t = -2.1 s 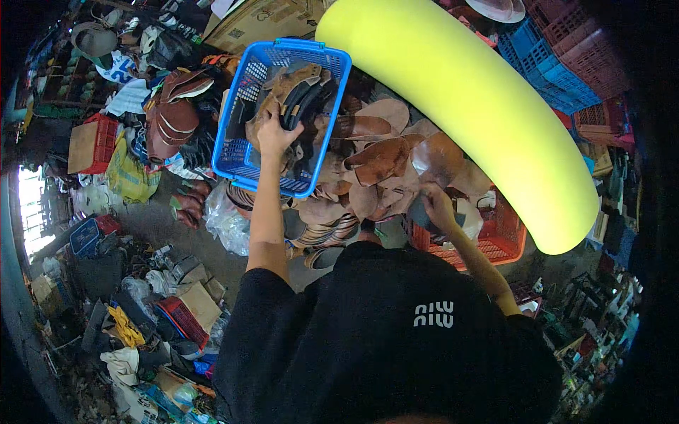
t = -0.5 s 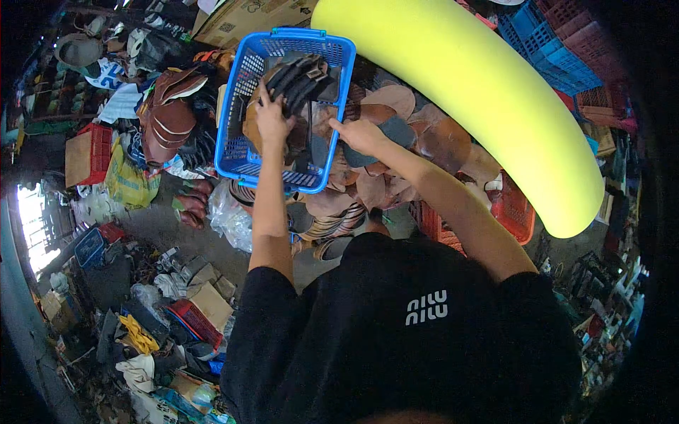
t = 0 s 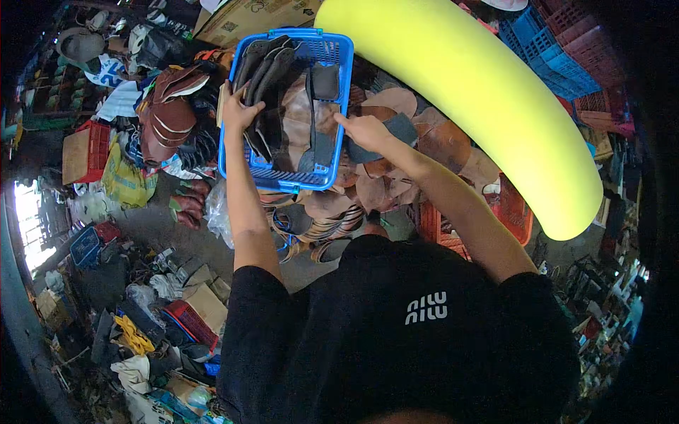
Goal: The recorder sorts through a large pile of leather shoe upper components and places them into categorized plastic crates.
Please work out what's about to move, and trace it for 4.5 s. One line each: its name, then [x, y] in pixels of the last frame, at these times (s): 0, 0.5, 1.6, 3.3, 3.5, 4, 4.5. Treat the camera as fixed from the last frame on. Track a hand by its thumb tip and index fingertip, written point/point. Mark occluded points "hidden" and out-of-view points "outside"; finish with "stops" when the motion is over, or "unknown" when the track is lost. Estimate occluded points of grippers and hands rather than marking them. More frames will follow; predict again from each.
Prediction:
brown leather upper with grey padded lining: [308, 119] [308, 119] [294, 122] [311, 122] [312, 135] [289, 130] [301, 104]
dark grey curved layered collar strip: [382, 139] [378, 141] [326, 115] [354, 102] [342, 108] [355, 141] [329, 140]
left hand: [262, 105]/[248, 82] [250, 114]/[213, 84] [257, 109]/[226, 87] [263, 108]/[232, 84] [258, 109]/[226, 86] stops
right hand: [347, 131]/[337, 114] [344, 133]/[333, 116] [301, 102]/[312, 94] [320, 99]/[321, 96] [307, 106]/[309, 105] [327, 108]/[325, 105] [332, 95]/[330, 89]

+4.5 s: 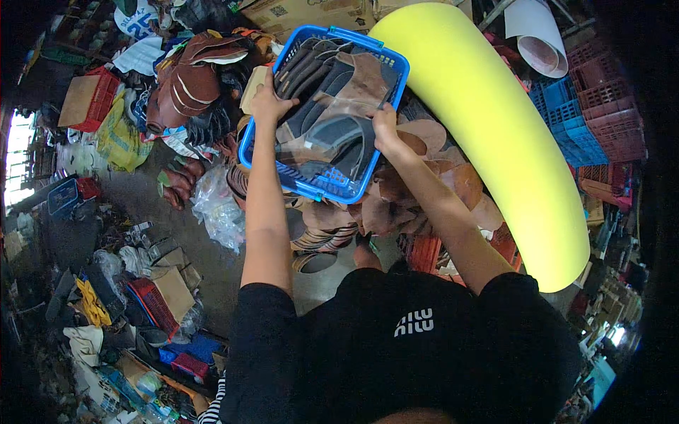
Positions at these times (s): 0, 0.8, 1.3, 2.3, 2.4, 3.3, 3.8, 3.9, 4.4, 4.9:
stack of brown leather uppers with black trim: [299, 81] [304, 81] [306, 81] [329, 100] [332, 102] [338, 115] [338, 115] [338, 115] [338, 115] [325, 103]
brown leather upper with grey padded lining: [345, 109] [360, 135] [345, 114] [363, 131] stops
dark grey curved layered collar strip: [358, 154] [382, 177] [370, 161] [383, 175] [382, 176] [415, 165] [448, 170] [457, 182] [463, 237] [470, 247]
left hand: [297, 100]/[270, 64] [296, 103]/[271, 66] [299, 103]/[274, 65] [338, 121]/[307, 84] [344, 128]/[320, 90] [330, 155]/[319, 134] [433, 187]/[437, 176] [436, 195]/[444, 184] [397, 170]/[396, 133] [305, 96]/[295, 78]
right hand: [373, 110]/[372, 104] [385, 136]/[393, 126] [355, 111]/[359, 98] [381, 167]/[391, 153] [379, 169]/[389, 157] [425, 165]/[426, 152] [456, 187]/[461, 170] [463, 194]/[465, 178] [479, 217]/[474, 212] [488, 228]/[478, 225]

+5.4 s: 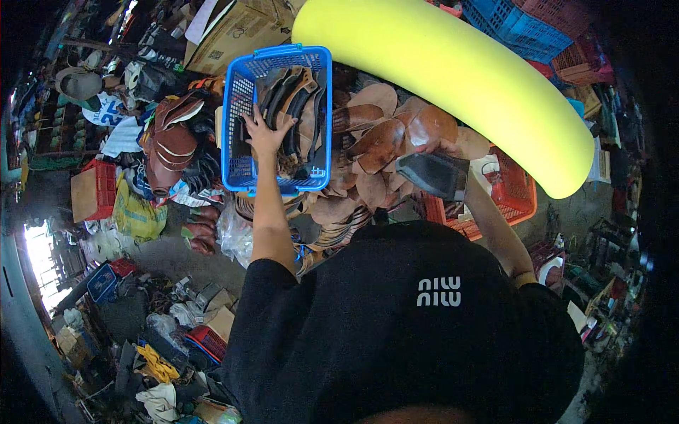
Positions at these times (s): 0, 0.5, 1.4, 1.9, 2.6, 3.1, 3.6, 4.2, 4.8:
dark grey curved layered collar strip: [434, 175] [438, 178] [436, 182] [430, 158] [418, 146] [413, 118] [424, 141] stops
left hand: [290, 121]/[253, 104] [259, 117]/[238, 108] [282, 129]/[250, 103] [294, 126]/[255, 108] [397, 139]/[389, 119] [418, 139]/[409, 129] [419, 131]/[416, 123] [408, 120]/[409, 117] [410, 122]/[411, 121]
right hand: [433, 154]/[428, 152] [438, 158]/[434, 155] [440, 160]/[434, 158] [464, 139]/[447, 154] [466, 154]/[453, 149] [449, 171]/[462, 140] [458, 144]/[445, 130] [472, 144]/[457, 128] [470, 146]/[454, 132]

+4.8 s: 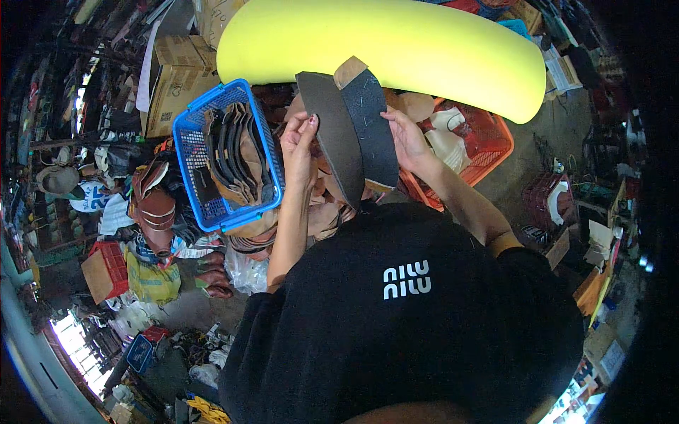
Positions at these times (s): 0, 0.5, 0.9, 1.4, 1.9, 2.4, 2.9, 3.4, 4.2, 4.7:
blue plastic basket: [228, 156] [228, 156] [228, 156] [228, 156] [228, 156] [228, 156] [228, 156] [228, 156] [232, 155] [250, 163]
dark grey curved layered collar strip: [350, 129] [369, 133] [379, 165] [444, 196] [474, 191] [482, 174] [435, 163] [411, 168] stops
left hand: [313, 118]/[314, 116] [327, 119]/[362, 113] [355, 143]/[359, 143] [385, 207]/[377, 202] [407, 225]/[389, 217] [417, 210]/[400, 211] [396, 226]/[388, 229] [347, 217]/[358, 216] [250, 207]/[250, 207] [261, 245]/[259, 243]
right hand: [386, 112]/[369, 105] [388, 113]/[370, 113] [381, 153]/[379, 145] [453, 181]/[456, 178] [477, 181]/[478, 174] [482, 166]/[479, 158] [443, 159]/[441, 145] [448, 167]/[446, 158] [429, 167]/[430, 164] [431, 172]/[431, 167]

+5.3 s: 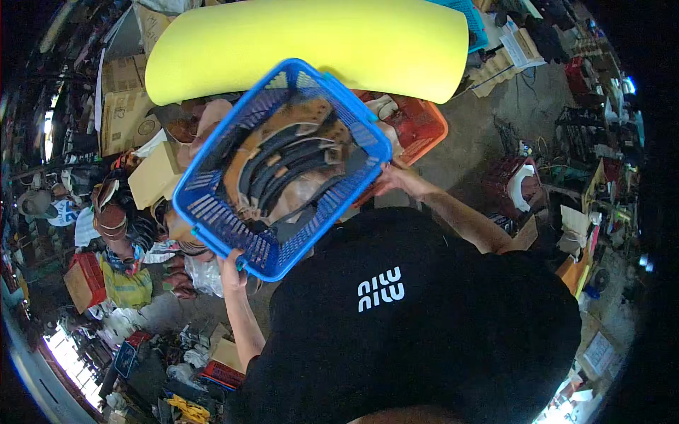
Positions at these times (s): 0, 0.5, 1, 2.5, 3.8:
blue plastic basket: [282, 170] [361, 158] [345, 185] [370, 139] [361, 141]
left hand: [238, 250]/[232, 239] [312, 206]/[310, 204] [295, 230]/[287, 225] [335, 172]/[331, 170] [323, 266]/[324, 267]
right hand: [383, 164]/[375, 155] [436, 160]/[431, 161] [420, 182]/[417, 185] [426, 142]/[429, 139] [388, 168]/[387, 166]

